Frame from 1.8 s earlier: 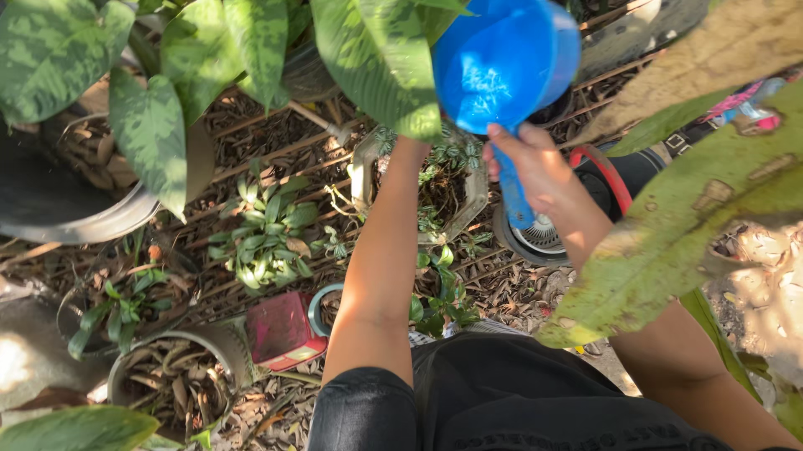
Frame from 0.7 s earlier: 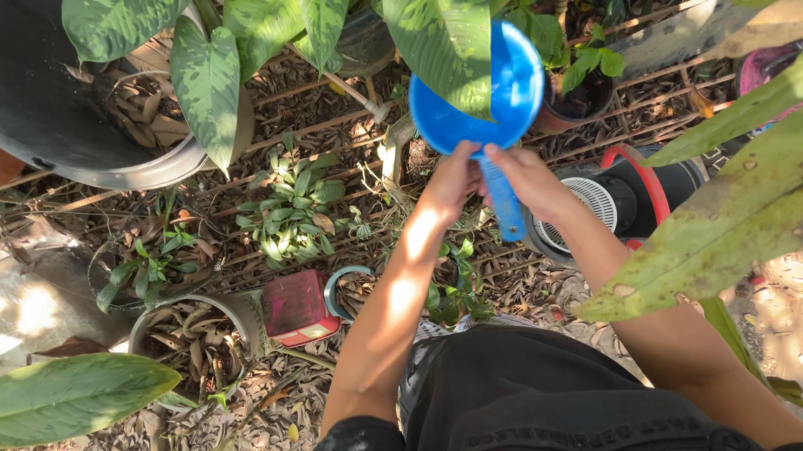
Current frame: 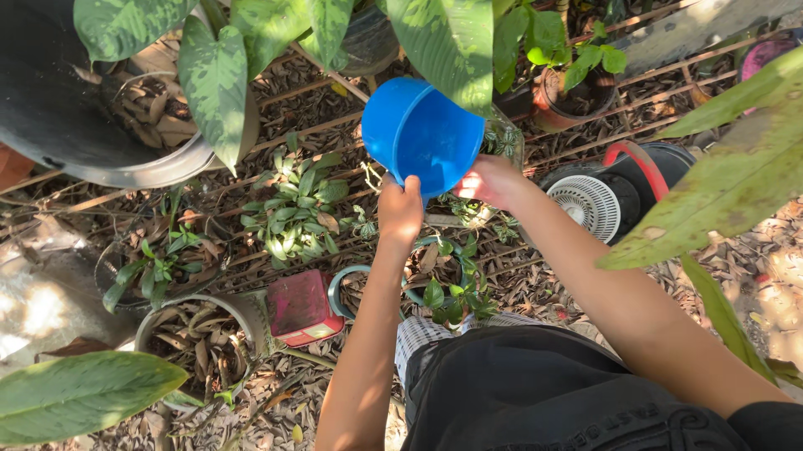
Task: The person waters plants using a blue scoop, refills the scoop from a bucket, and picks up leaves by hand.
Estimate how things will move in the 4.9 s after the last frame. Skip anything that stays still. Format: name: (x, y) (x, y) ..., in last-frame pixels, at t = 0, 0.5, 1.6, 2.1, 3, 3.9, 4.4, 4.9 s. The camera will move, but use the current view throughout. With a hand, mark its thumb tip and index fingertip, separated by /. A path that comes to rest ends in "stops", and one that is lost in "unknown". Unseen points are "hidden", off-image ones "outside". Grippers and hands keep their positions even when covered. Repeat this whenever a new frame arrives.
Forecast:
blue plastic water scoop: (423, 138) (437, 132) (471, 115) (446, 125) (376, 121) (355, 138) (373, 142) (397, 134)
left hand: (412, 179)/(411, 180) (423, 179)/(414, 169) (456, 168)/(426, 147) (438, 161)/(441, 153) (386, 171)/(376, 171) (365, 190)/(336, 176) (379, 196)/(347, 178) (398, 191)/(365, 163)
right hand: (460, 161)/(453, 161) (438, 166)/(434, 168) (484, 157)/(484, 149) (491, 156)/(480, 145) (419, 163)/(412, 158) (418, 176)/(408, 187) (415, 175)/(412, 184) (427, 166)/(431, 172)

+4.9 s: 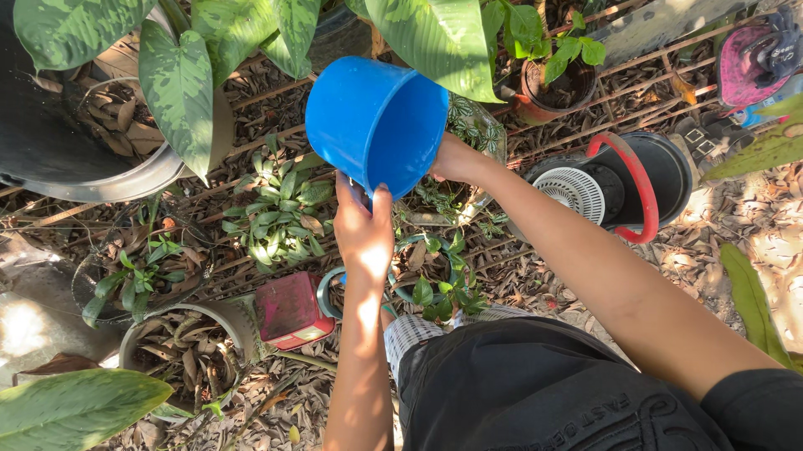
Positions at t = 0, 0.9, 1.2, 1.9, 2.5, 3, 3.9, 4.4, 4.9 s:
blue plastic water scoop: (378, 128) (411, 131) (409, 122) (431, 163) (568, 160) (547, 106) (558, 77) (553, 72) (566, 88)
left hand: (381, 186)/(346, 159) (406, 191)/(364, 163) (406, 183)/(370, 156) (429, 194)/(453, 192) (530, 185)/(533, 204) (479, 131)/(482, 141) (455, 102)/(460, 114) (463, 118)/(474, 125) (452, 142)/(460, 140)
right hand: (412, 160)/(416, 166) (419, 179)/(406, 151) (420, 170)/(418, 168) (466, 174)/(453, 183) (563, 192)/(543, 200) (534, 176)/(534, 160) (537, 164)/(538, 135) (538, 155)/(532, 135) (561, 163)/(552, 156)

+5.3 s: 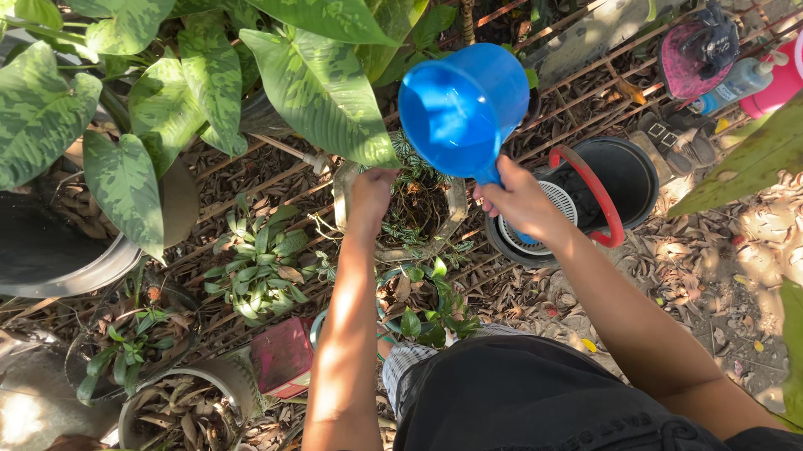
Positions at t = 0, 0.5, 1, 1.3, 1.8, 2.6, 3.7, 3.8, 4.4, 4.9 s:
blue plastic water scoop: (464, 115) (435, 144) (409, 164) (435, 155) (443, 200) (436, 283) (442, 368) (454, 366) (547, 361) (601, 360)
left hand: (392, 173)/(394, 171) (412, 187)/(423, 193) (397, 216)/(404, 208) (377, 208)/(383, 198) (346, 288)/(339, 271) (325, 353)/(326, 337) (385, 358)/(390, 340) (394, 354)/(391, 337) (472, 340)/(456, 317) (529, 347)/(520, 328)
right hand: (485, 187)/(481, 178) (463, 216)/(462, 176) (453, 231)/(450, 189) (460, 222)/(454, 212) (479, 262)/(471, 262) (474, 348)/(468, 344) (479, 406)/(479, 409) (488, 404)/(490, 408) (566, 399)/(563, 404) (609, 403)/(602, 410)

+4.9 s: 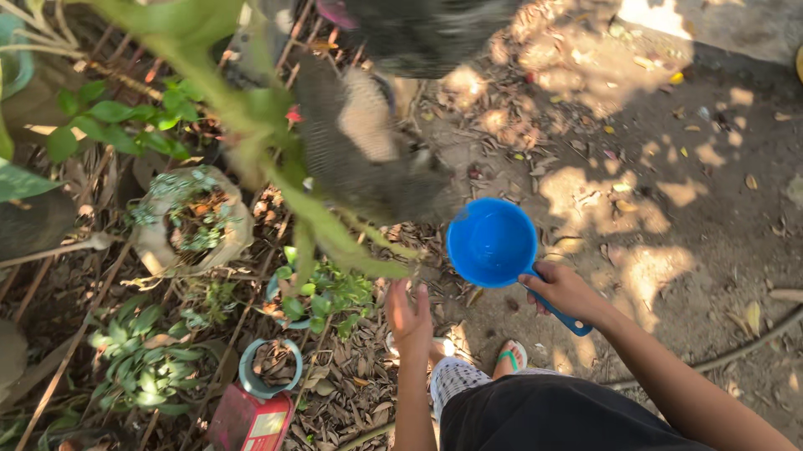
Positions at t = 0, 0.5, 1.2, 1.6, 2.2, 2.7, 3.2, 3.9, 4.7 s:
blue plastic water scoop: (494, 246) (560, 224) (625, 213) (621, 181) (600, 155) (583, 133) (567, 144) (576, 55) (542, 46)
left hand: (423, 287)/(408, 275) (477, 238)/(467, 227) (560, 217)/(549, 208) (585, 212)/(566, 210) (553, 181)/(542, 198) (445, 142)/(439, 138) (468, 159)/(452, 147) (498, 145)/(469, 125) (503, 122)/(470, 113)
right hand: (524, 278)/(526, 288) (577, 264)/(575, 271) (636, 257)/(632, 264) (632, 241)/(624, 232) (615, 222)/(610, 217) (590, 197)/(589, 196) (585, 201)/(580, 200) (575, 110)/(575, 94) (566, 73)/(565, 71)

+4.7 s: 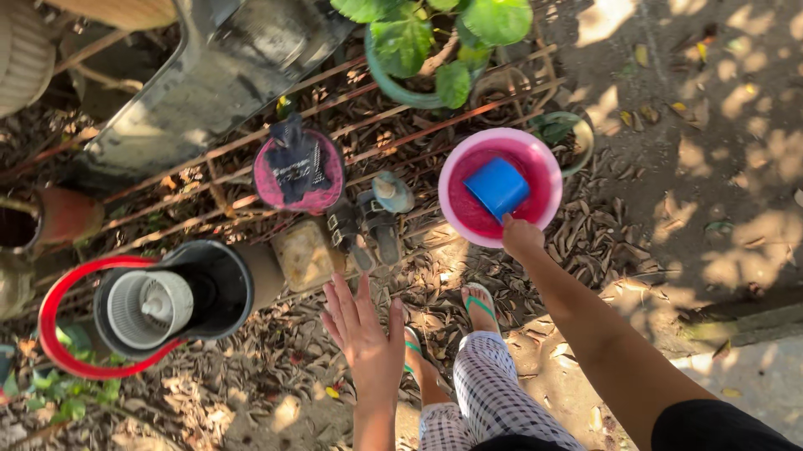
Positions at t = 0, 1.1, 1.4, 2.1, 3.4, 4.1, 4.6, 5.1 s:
blue plastic water scoop: (497, 188) (434, 203) (393, 287) outside outside outside outside outside
left hand: (397, 304)/(364, 277) (353, 447)/outside outside outside outside outside outside outside
right hand: (508, 226)/(509, 222) (486, 215)/(496, 226) (454, 289)/(468, 294) outside outside outside outside outside

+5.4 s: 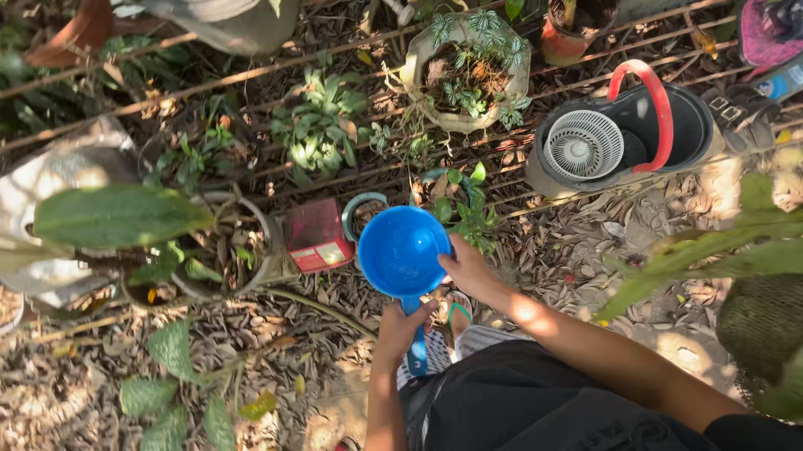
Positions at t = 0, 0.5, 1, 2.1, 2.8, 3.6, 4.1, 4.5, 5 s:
blue plastic water scoop: (405, 256) (401, 233) (362, 218) (345, 235) (370, 220) stops
handful of dry brown leaves: (439, 190) (439, 190) (439, 190) (435, 185) (512, 225) hidden hidden hidden hidden
left hand: (432, 306)/(428, 312) (403, 272)/(392, 268) (362, 248)/(352, 248) (347, 268)/(340, 263) (371, 251)/(367, 250) (375, 239)/(369, 242) (368, 239)/(357, 246) stops
right hand: (437, 258)/(438, 241) (432, 241)/(437, 238) (446, 202)/(451, 193) (434, 197)/(440, 187) (519, 214)/(522, 215) (452, 202)/(454, 190) (443, 206)/(439, 196) (447, 206)/(447, 195) (447, 203)/(443, 183)

